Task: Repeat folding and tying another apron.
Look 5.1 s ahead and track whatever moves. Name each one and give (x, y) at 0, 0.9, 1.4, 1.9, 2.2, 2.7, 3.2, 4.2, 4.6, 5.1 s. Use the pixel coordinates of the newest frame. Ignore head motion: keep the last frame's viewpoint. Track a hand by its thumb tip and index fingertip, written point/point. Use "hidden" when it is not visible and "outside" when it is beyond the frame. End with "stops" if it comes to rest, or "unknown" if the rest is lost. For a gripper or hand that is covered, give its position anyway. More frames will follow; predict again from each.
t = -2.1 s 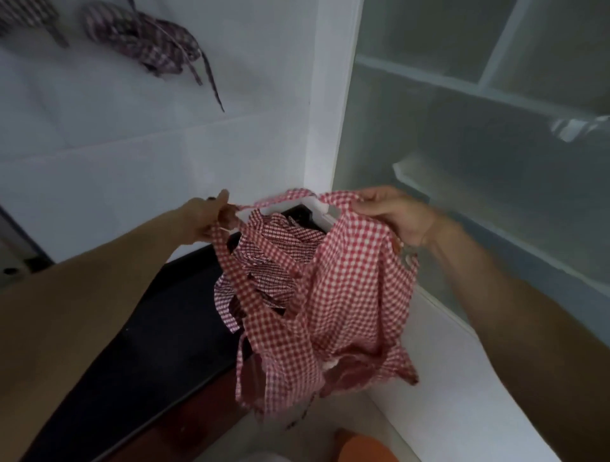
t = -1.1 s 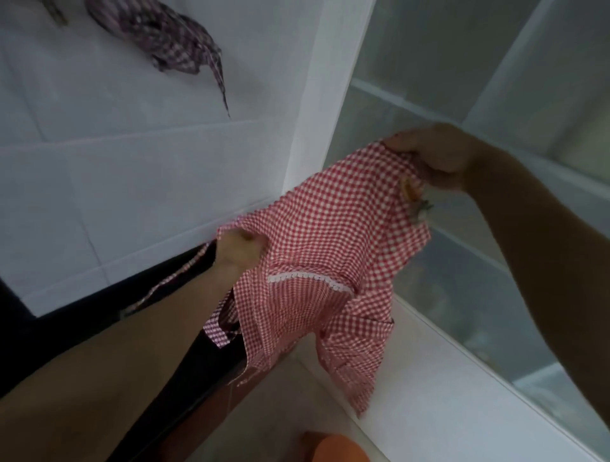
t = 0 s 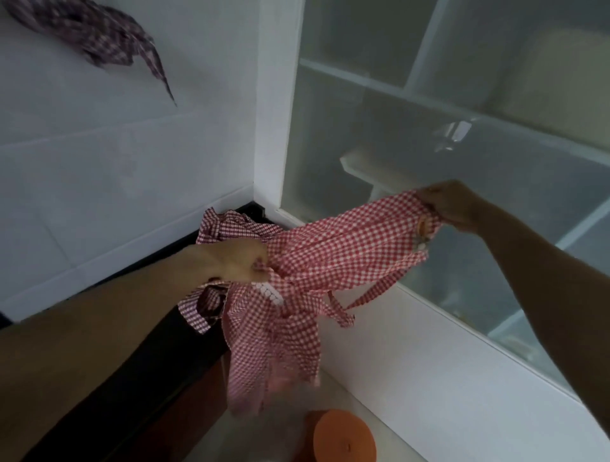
red and white gingham apron with lace trim: (305, 276) (246, 278) (174, 145) (187, 307) (164, 316) (191, 324) (173, 330) (162, 342) (165, 336) (153, 323)
left hand: (277, 278)/(269, 280) (216, 243)/(200, 251) (135, 148)/(123, 143) (142, 308)/(136, 307) (98, 345)/(75, 315) (97, 375)/(79, 374) (55, 335)/(46, 334) (34, 407)/(66, 381) (40, 429)/(28, 437) (42, 317)/(41, 315)
right hand: (419, 195)/(414, 200) (363, 186)/(363, 194) (303, 126)/(295, 137) (265, 232)/(269, 234) (179, 274)/(180, 269) (188, 293)/(198, 289) (141, 316)/(133, 308) (116, 336)/(102, 310) (101, 320)/(97, 318) (84, 340)/(77, 347)

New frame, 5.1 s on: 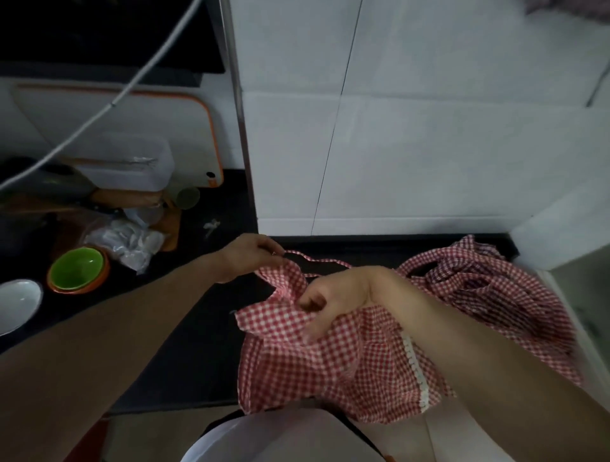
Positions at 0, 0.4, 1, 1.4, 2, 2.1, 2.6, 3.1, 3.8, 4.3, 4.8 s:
red and white gingham apron with lace trim: (357, 352) (367, 333) (373, 336) (392, 333) (418, 352) (417, 342) (413, 378) (359, 383) (411, 379) (362, 331) (354, 352)
left hand: (281, 264)/(280, 259) (316, 215)/(314, 219) (328, 219)/(329, 204) (315, 166)/(309, 160) (310, 149)/(308, 145) (295, 139)/(292, 139) (234, 162)/(217, 145) (181, 142)/(176, 153) (224, 237)/(223, 247) unknown
right hand: (305, 336)/(295, 333) (312, 251)/(322, 249) (340, 221)/(353, 240) (358, 251)/(353, 262) (454, 325)/(489, 331) (489, 298)/(525, 312) (562, 355)/(562, 348) (595, 412)/(585, 387) (570, 353)/(568, 329) (431, 285)/(438, 294) (407, 283)/(417, 283)

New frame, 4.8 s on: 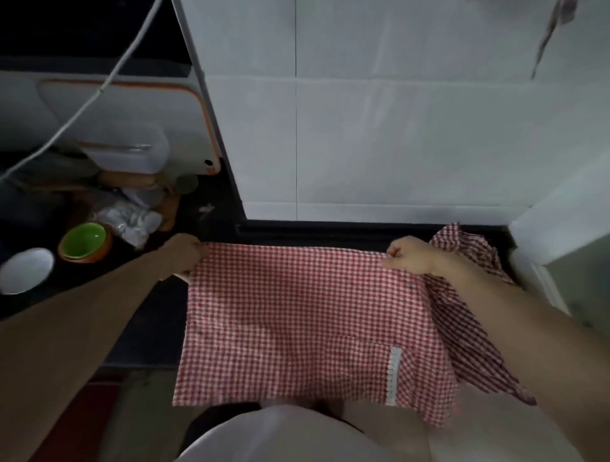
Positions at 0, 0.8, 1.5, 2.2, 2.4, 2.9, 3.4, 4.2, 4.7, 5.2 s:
red and white gingham apron with lace trim: (319, 329) (309, 326) (329, 310) (330, 316) (333, 316) (334, 319) (342, 324) (351, 334) stops
left hand: (209, 244)/(202, 260) (323, 292)/(316, 263) (321, 301)/(317, 266) (307, 302)/(318, 267) (307, 302)/(316, 269) (310, 307)/(312, 270) (305, 304)/(311, 268) (382, 319)/(374, 276) stops
right hand: (378, 265)/(388, 267) (336, 257)/(341, 258) (402, 234)/(412, 242) (508, 218)/(511, 220) (544, 240)/(541, 238) (609, 297)/outside (597, 273)/outside (483, 369)/(492, 362) (535, 416)/(518, 382) (551, 402)/(573, 387)

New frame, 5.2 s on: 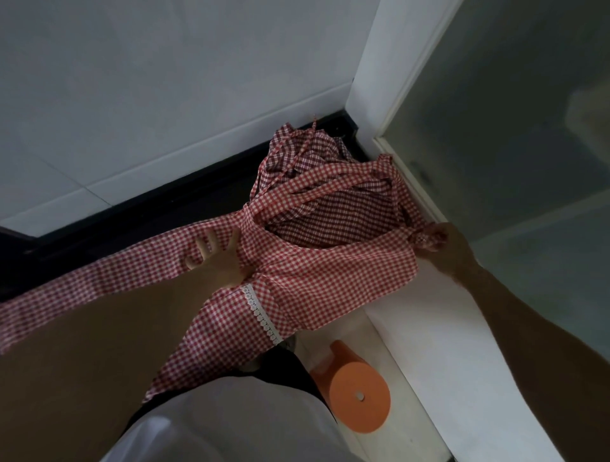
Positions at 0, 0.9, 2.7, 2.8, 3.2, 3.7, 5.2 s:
red and white gingham apron with lace trim: (243, 295) (242, 293) (238, 293) (237, 292) (234, 296) (232, 292) (212, 296)
left hand: (261, 266)/(236, 228) (262, 269)/(236, 229) (262, 275)/(229, 232) (262, 274)/(230, 233) (262, 275)/(230, 233) (260, 275)/(229, 229) (202, 275)/(197, 269)
right hand: (414, 258)/(426, 236) (425, 210)/(422, 221) unknown

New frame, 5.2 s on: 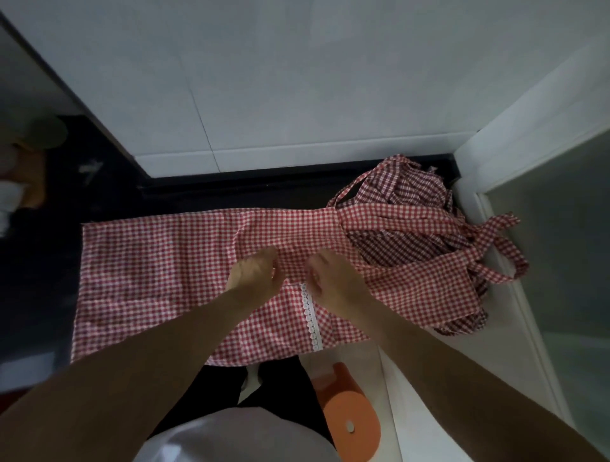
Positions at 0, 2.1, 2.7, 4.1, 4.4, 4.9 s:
red and white gingham apron with lace trim: (281, 286) (292, 274) (283, 267) (201, 265) (207, 266) (201, 262)
left hand: (278, 263)/(274, 256) (150, 274)/(144, 278) (135, 253)/(131, 239) (247, 279)/(217, 234) (260, 293)/(216, 235) (244, 304)/(208, 234)
right hand: (310, 274)/(312, 263) (336, 245)/(337, 246) (334, 228)/(341, 237) (336, 252)/(348, 247) (352, 247)/(366, 235) (359, 231)/(363, 229)

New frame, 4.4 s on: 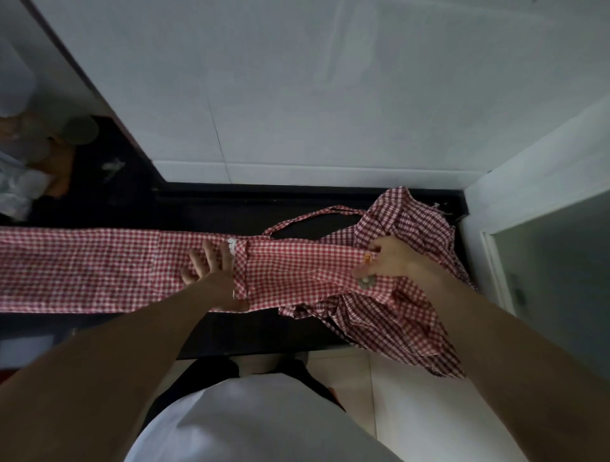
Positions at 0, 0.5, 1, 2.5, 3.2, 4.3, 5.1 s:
red and white gingham apron with lace trim: (205, 273) (199, 268) (191, 271) (214, 275) (205, 273) (212, 256) (221, 267)
left hand: (253, 307)/(219, 244) (235, 316)/(211, 242) (227, 318)/(208, 240) (279, 317)/(270, 255) (277, 284)/(270, 251) (195, 275)/(198, 257) (134, 268)/(142, 259)
right hand: (349, 273)/(365, 262) (358, 258)/(363, 256) (364, 298)/(371, 297) (470, 279)/(465, 265) (489, 242)/(487, 235) (233, 304)/(229, 256) (264, 285)/(261, 275)

